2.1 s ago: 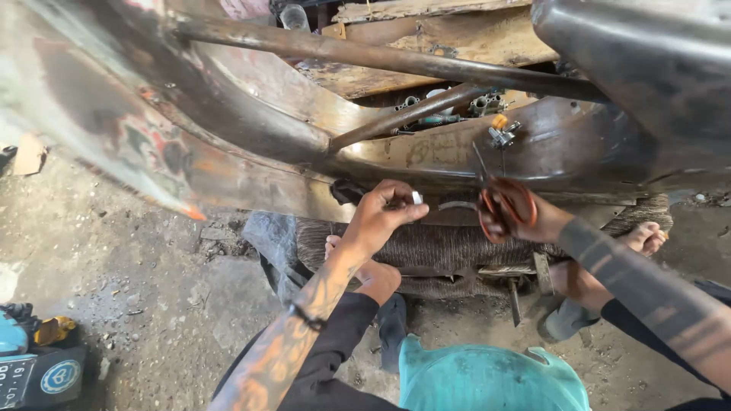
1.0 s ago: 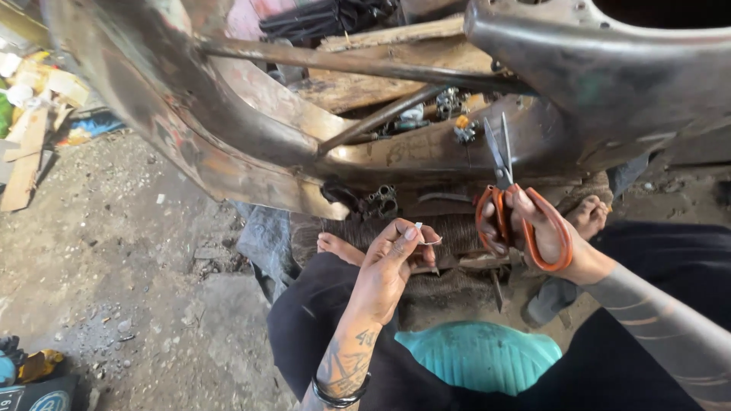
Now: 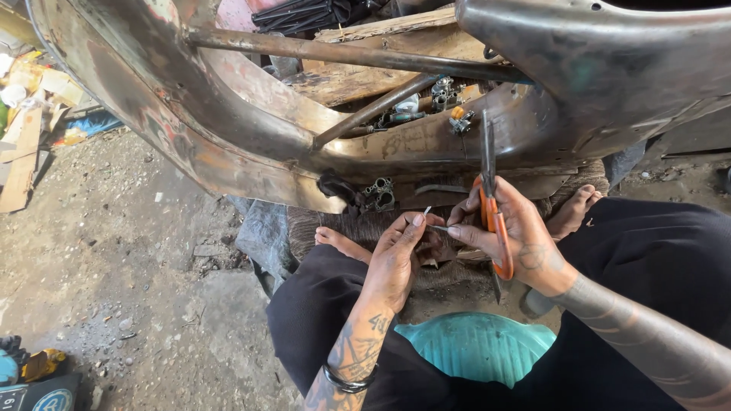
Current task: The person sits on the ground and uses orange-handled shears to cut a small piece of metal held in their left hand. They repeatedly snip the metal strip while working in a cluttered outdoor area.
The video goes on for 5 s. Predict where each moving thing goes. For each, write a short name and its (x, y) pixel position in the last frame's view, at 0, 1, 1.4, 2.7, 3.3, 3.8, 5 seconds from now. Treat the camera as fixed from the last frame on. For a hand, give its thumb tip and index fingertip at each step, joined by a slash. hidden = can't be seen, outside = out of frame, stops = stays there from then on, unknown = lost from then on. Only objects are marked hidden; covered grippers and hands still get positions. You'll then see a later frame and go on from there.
orange-handled shears: (491, 199) (494, 198) (508, 200) (518, 199) (494, 226) (503, 209) (512, 213)
small silver metal strip: (433, 221) (451, 242) (459, 237) (449, 221) (449, 223) (452, 227) (451, 231)
left hand: (422, 213)/(439, 220) (458, 249)/(456, 246) (464, 246)/(459, 237) (438, 239)/(438, 229) (435, 240)/(442, 229) (442, 238)/(442, 225) (445, 240)/(440, 229)
right hand: (442, 234)/(462, 208) (453, 238)/(472, 210) (457, 234)/(479, 206) (474, 230)/(495, 205) (460, 235)/(491, 223) (465, 236)/(480, 216) (468, 239)/(484, 222)

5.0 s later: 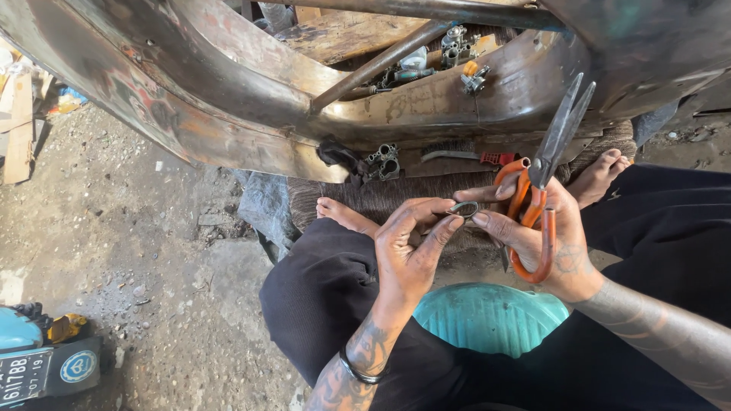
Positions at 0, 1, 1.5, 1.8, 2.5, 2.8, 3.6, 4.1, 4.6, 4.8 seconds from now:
orange-handled shears: (538, 188) (533, 206) (532, 205) (530, 203) (510, 176) (510, 178) (520, 194) (521, 202) (512, 186) (507, 187)
small silver metal strip: (465, 209) (469, 217) (469, 219) (466, 221) (454, 209) (465, 211) (462, 232) (466, 246) (465, 232) (467, 229)
left hand: (458, 220)/(452, 206) (464, 229)/(454, 222) (461, 228)/(455, 223) (461, 228)/(454, 224) (442, 213)/(442, 216) (455, 218)/(454, 214) (455, 230)/(468, 238) (460, 239)/(469, 245) (463, 232)/(456, 230) (464, 232)/(457, 233)
right hand: (484, 218)/(504, 199) (481, 230)/(506, 200) (483, 228)/(504, 201) (478, 230)/(505, 202) (478, 215)/(493, 187) (478, 207)/(501, 186) (472, 227)/(484, 198) (471, 239)/(483, 208) (470, 222)/(484, 196) (469, 226)/(481, 197)

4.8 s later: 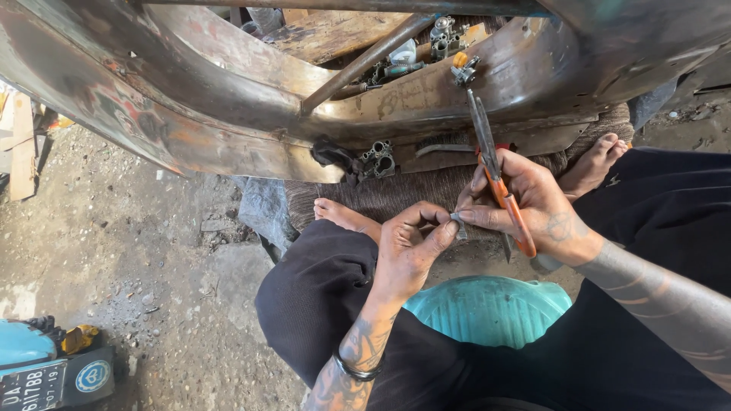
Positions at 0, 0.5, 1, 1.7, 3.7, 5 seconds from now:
orange-handled shears: (496, 179) (494, 189) (503, 193) (499, 201) outside (638, 241)
small silver metal strip: (458, 224) (458, 217) (467, 220) (467, 224) (423, 221) (425, 218)
left hand: (456, 226)/(449, 228) (464, 222)/(457, 220) (468, 227)/(470, 227) (468, 232)/(470, 231) (421, 221)/(419, 217) (425, 219)/(422, 213)
right hand: (460, 220)/(471, 190) (455, 213)/(468, 191) (470, 220)/(482, 199) (471, 224)/(482, 203) outside (621, 250)/(603, 260)

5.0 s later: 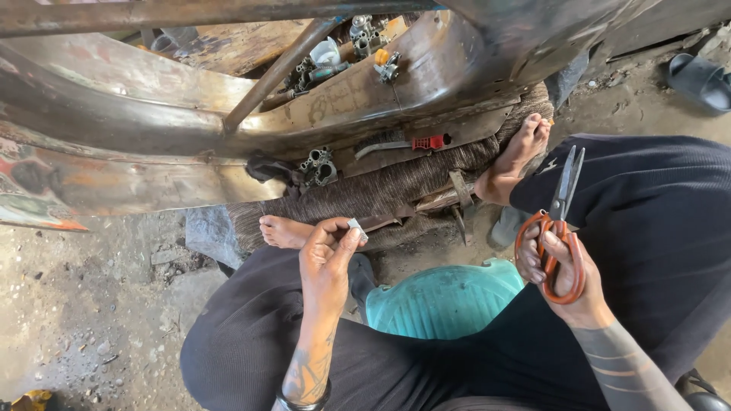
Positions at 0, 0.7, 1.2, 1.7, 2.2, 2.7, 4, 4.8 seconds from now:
orange-handled shears: (556, 224) (557, 224) (558, 223) (552, 225) (549, 224) (548, 225) (540, 226) (516, 244)
right hand: (542, 234)/(529, 245) (542, 233)/(529, 241) (543, 232)/(530, 241) (537, 233)/(525, 240) (533, 235)/(522, 237) (532, 236)/(519, 235) (526, 238)/(521, 244) (500, 256)/(498, 252)

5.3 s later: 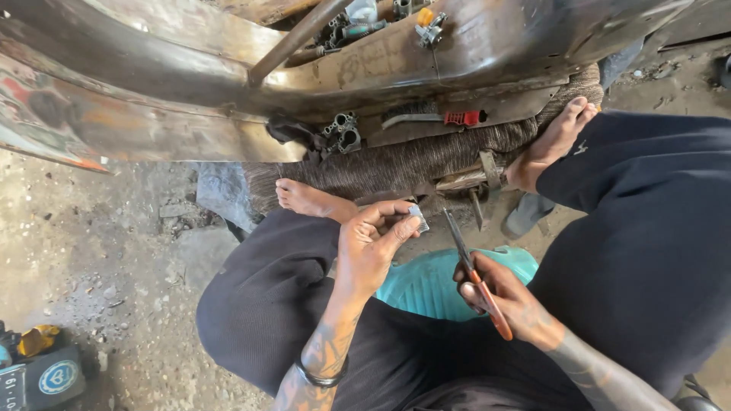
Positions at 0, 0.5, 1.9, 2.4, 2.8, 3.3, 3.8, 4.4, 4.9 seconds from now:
orange-handled shears: (474, 275) (459, 279) (470, 273) (470, 274) (468, 278) (462, 277) stops
small silver metal strip: (418, 219) (418, 223) (424, 224) (420, 218) (420, 216) (433, 220) (444, 223) stops
left hand: (417, 221)/(416, 211) (415, 227)/(414, 215) (413, 231)/(409, 227) (413, 228)/(410, 223) (418, 229)/(413, 224) (433, 234)/(429, 228) (444, 235)/(439, 231) stops
right hand: (462, 288)/(459, 283) (451, 293)/(445, 290) (465, 287)/(454, 285) (463, 290)/(451, 286) (459, 294)/(450, 289) (454, 289)/(438, 284) (453, 285)/(434, 277) stops

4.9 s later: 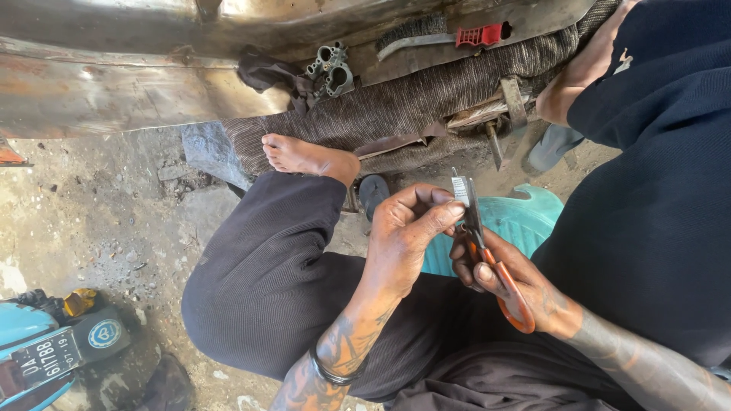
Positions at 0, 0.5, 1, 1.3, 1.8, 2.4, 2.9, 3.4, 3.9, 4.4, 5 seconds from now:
small silver metal strip: (460, 191) (460, 190) (458, 190) (457, 189) (455, 190) (453, 189) (451, 189) (449, 191) stops
left hand: (462, 208)/(456, 202) (461, 207)/(455, 202) (458, 207)/(452, 202) (456, 205)/(451, 201) (454, 207)/(451, 203) (453, 207)/(450, 203) (451, 206)/(448, 202) (450, 206)/(446, 203) stops
right hand: (474, 264)/(449, 254) (477, 263)/(452, 259) (474, 262)/(452, 261) (474, 259)/(453, 262) (473, 259)/(456, 261) (473, 261)/(459, 265) (468, 259)/(459, 269) (471, 262)/(468, 277) (471, 262)/(472, 281) stops

